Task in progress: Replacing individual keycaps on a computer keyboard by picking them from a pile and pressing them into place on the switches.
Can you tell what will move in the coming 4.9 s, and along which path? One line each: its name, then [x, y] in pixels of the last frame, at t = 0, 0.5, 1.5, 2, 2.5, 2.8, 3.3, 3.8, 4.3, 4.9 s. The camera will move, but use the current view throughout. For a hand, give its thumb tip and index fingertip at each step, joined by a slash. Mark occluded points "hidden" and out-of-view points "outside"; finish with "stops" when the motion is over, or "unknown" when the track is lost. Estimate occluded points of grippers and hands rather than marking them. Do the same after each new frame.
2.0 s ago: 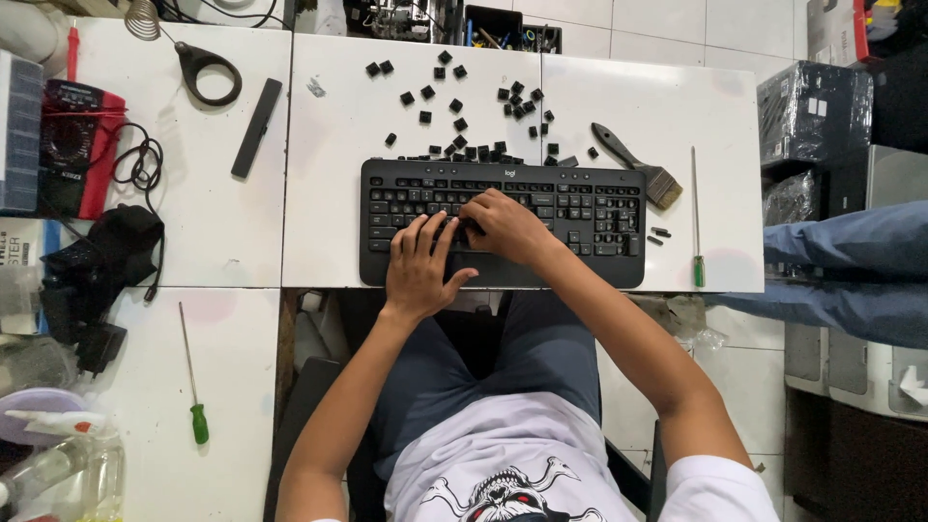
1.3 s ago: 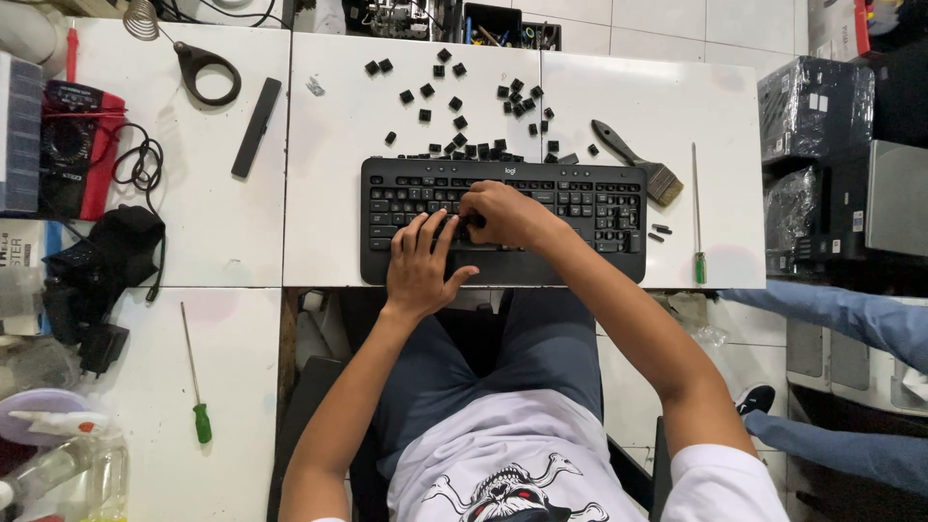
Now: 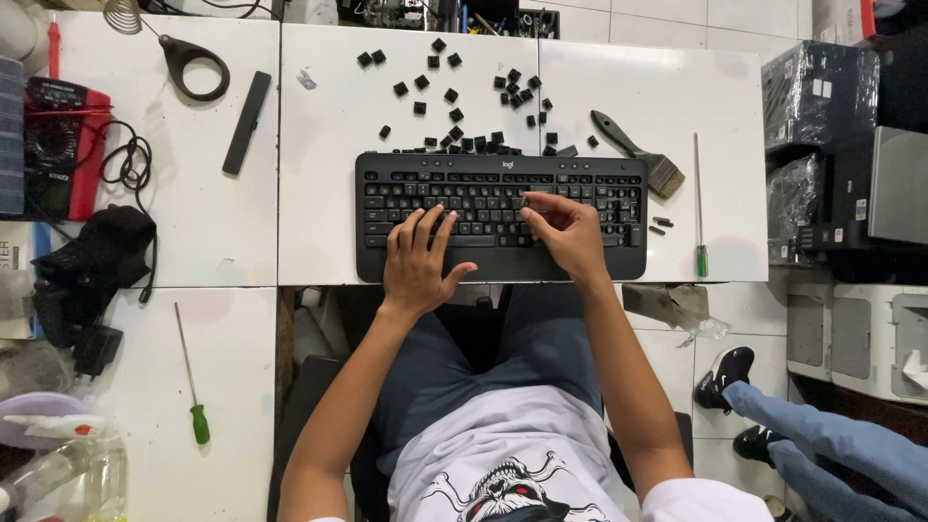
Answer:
long green-handled screwdriver: [699, 209] [699, 209] [699, 209] [697, 211] [677, 224] [560, 264] [558, 265] [551, 271] [545, 272] [531, 280]
left hand: [477, 267]/[453, 215] [476, 266]/[454, 215] [472, 259]/[472, 241] [448, 234]/[446, 219] [433, 229]/[443, 216] [436, 231]/[443, 216] [461, 236]/[460, 218] [483, 234]/[483, 215] stops
right hand: [522, 215]/[527, 194] [524, 229]/[527, 206] [487, 261]/[487, 241] [689, 248]/[701, 235] [682, 254]/[681, 227] [597, 294]/[583, 272] [587, 299]/[577, 277] [574, 309]/[567, 288] [569, 313]/[560, 290] [550, 320]/[546, 296]

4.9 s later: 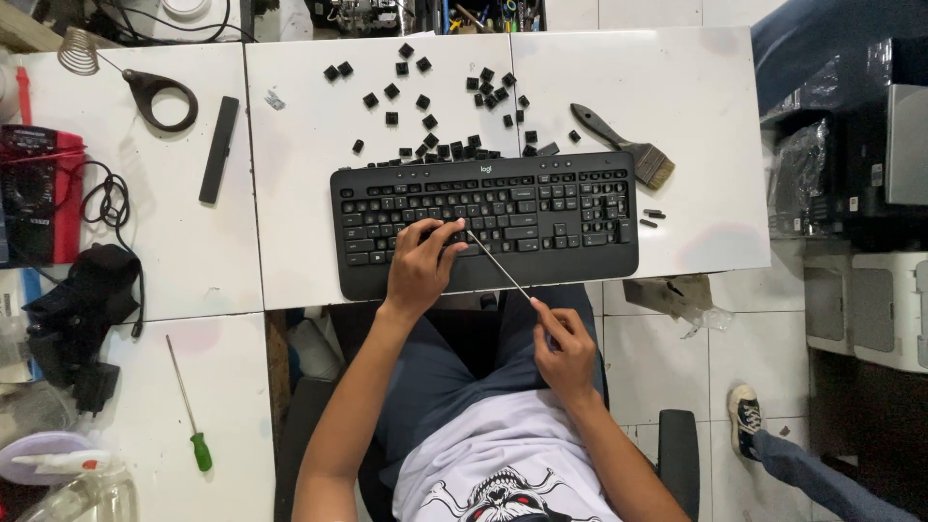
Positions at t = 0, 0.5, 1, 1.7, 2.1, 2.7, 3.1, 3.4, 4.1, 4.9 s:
long green-handled screwdriver: [516, 286] [510, 284] [655, 244] [690, 185] stops
black keycap: [465, 231] [465, 226] [463, 220] [461, 212] [459, 223] [461, 219] [461, 219] [455, 222] [447, 225] [454, 232]
left hand: [465, 244]/[460, 222] [467, 245]/[461, 223] [467, 246]/[463, 224] [424, 250]/[419, 232] [426, 255]/[420, 236] [453, 235]/[450, 217] [455, 231]/[448, 219] [452, 237]/[446, 219] [444, 236]/[441, 224] [449, 241]/[449, 231]
right hand: [542, 323]/[534, 299] [533, 324]/[526, 299] [655, 256]/[655, 242] [568, 221]/[567, 205] [467, 232]/[459, 222] [486, 229]/[476, 208] [508, 209]/[497, 193] [471, 235]/[464, 223] [459, 235]/[451, 222] [462, 240]/[461, 228]

